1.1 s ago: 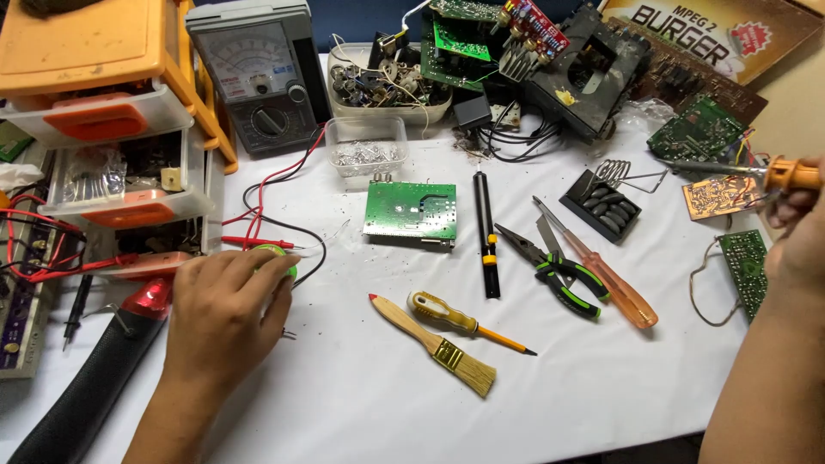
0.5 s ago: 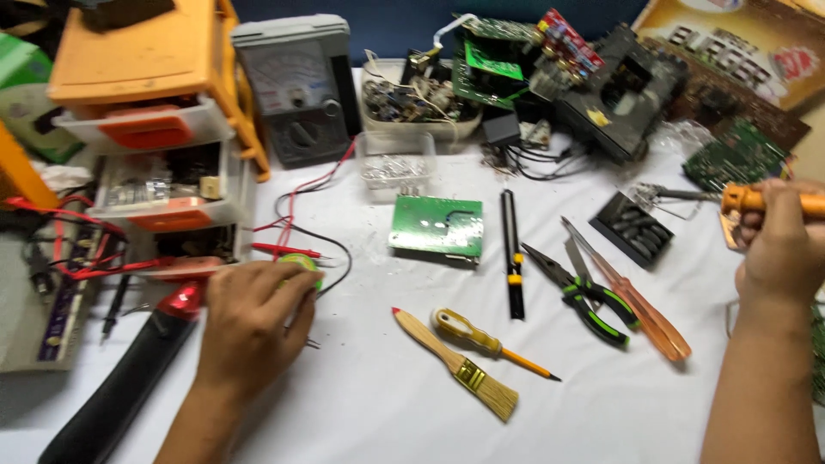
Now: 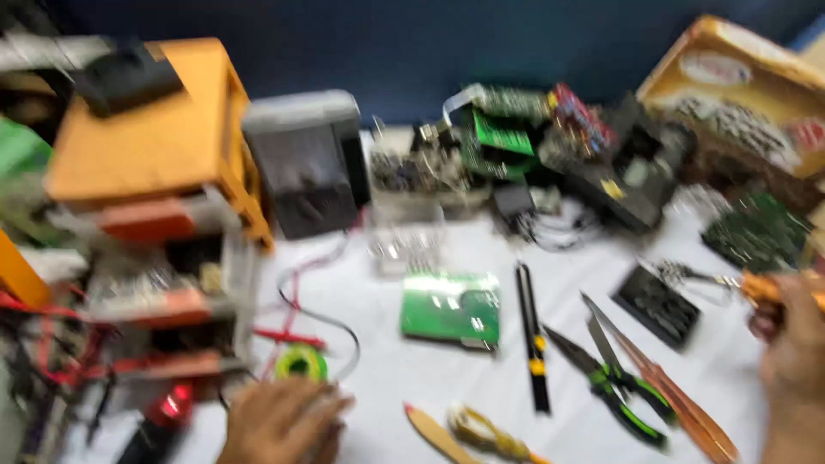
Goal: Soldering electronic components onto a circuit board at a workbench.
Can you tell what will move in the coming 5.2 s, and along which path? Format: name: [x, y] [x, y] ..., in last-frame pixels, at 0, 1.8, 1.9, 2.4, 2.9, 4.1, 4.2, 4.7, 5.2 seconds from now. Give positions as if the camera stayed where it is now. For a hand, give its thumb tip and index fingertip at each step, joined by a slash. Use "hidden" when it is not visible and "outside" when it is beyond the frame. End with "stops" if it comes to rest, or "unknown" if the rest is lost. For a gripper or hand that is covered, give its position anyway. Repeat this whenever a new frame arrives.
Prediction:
orange soldering iron: [761, 287] hidden outside [690, 326] [667, 325] [683, 335] [683, 333] [653, 332] [641, 328]
green circuit board with metal connectors: [451, 308] [451, 308] [451, 308] [451, 308] [451, 308] [435, 324] [430, 325] [419, 317] [419, 317]
green spool of solder wire: [300, 366] [312, 376] [313, 381] [310, 395] hidden hidden hidden hidden hidden
left hand: [340, 420]/[346, 402] [301, 399]/[325, 350] [302, 402]/[326, 354] [312, 406]/[327, 360] [387, 369]/[394, 327] [409, 346]/[436, 298] [411, 354]/[440, 288] [372, 375]/[359, 367] [354, 376]/[344, 376]

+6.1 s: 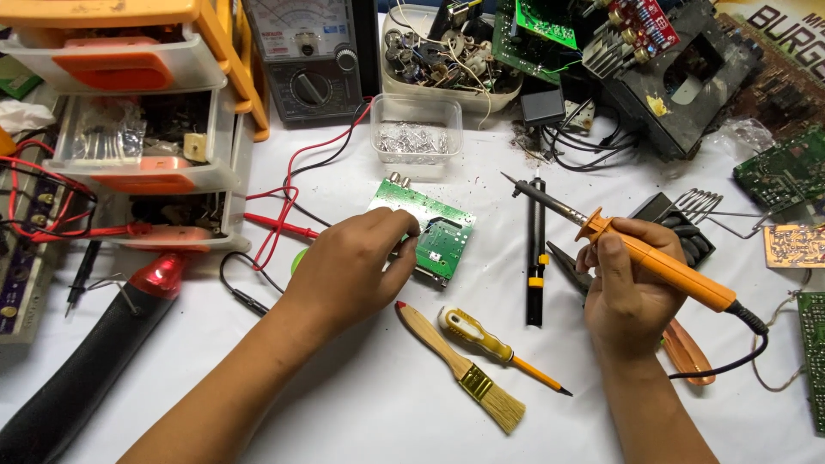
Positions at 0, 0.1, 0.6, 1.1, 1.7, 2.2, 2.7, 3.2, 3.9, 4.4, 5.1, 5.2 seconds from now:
orange soldering iron: [619, 241] [618, 241] [632, 239] [623, 266] [595, 276] [592, 282] [587, 285] [583, 286] stops
left hand: [408, 245]/[406, 244] [410, 246]/[409, 243] [433, 261]/[437, 254] [427, 250]/[432, 243] [428, 247]/[417, 237] [428, 244]/[418, 237] [428, 249]/[417, 244] [429, 253]/[422, 249] stops
right hand: [612, 236]/[620, 228] [616, 235]/[619, 230] [634, 230]/[637, 228] [627, 256]/[627, 254] [592, 270]/[589, 265] [590, 274]/[588, 272] [587, 278]/[583, 276] [583, 275]/[578, 277] stops

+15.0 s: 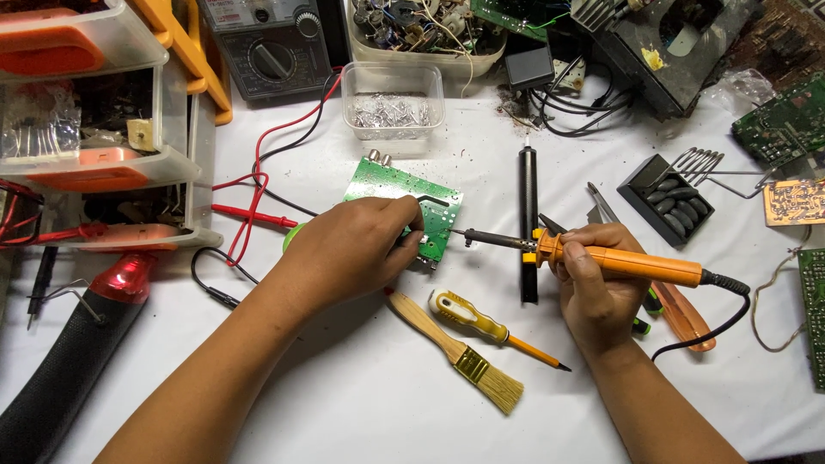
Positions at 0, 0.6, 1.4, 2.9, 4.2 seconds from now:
right hand: [573, 248]/[568, 245] [574, 248]/[571, 246] [571, 250]/[571, 249] [576, 255]/[573, 258] [575, 259]/[576, 263]

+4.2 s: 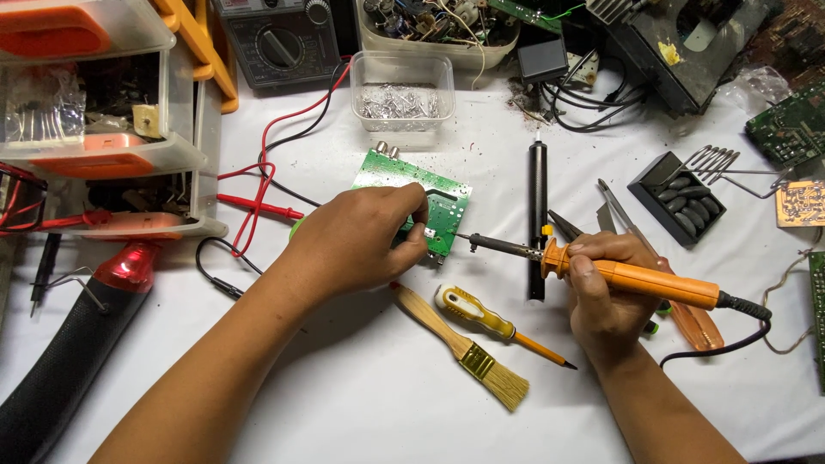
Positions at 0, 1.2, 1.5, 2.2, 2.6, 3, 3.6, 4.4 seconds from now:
orange soldering iron: [584, 266] [587, 264] [584, 266] [588, 258] [591, 257] [588, 256] [632, 217] [575, 204]
left hand: [420, 225]/[418, 220] [419, 226]/[418, 221] [419, 226]/[417, 221] [410, 211]/[411, 208] [406, 203]/[407, 199] [395, 201]/[398, 197] [375, 188]/[369, 180] [372, 203]/[374, 194]
right hand: [586, 257]/[586, 261] [586, 256]/[587, 257] [582, 257]/[581, 258] [590, 253]/[588, 256] [594, 247]/[591, 250] [589, 247]/[583, 249] [638, 202]/[625, 203] [583, 191]/[573, 194]

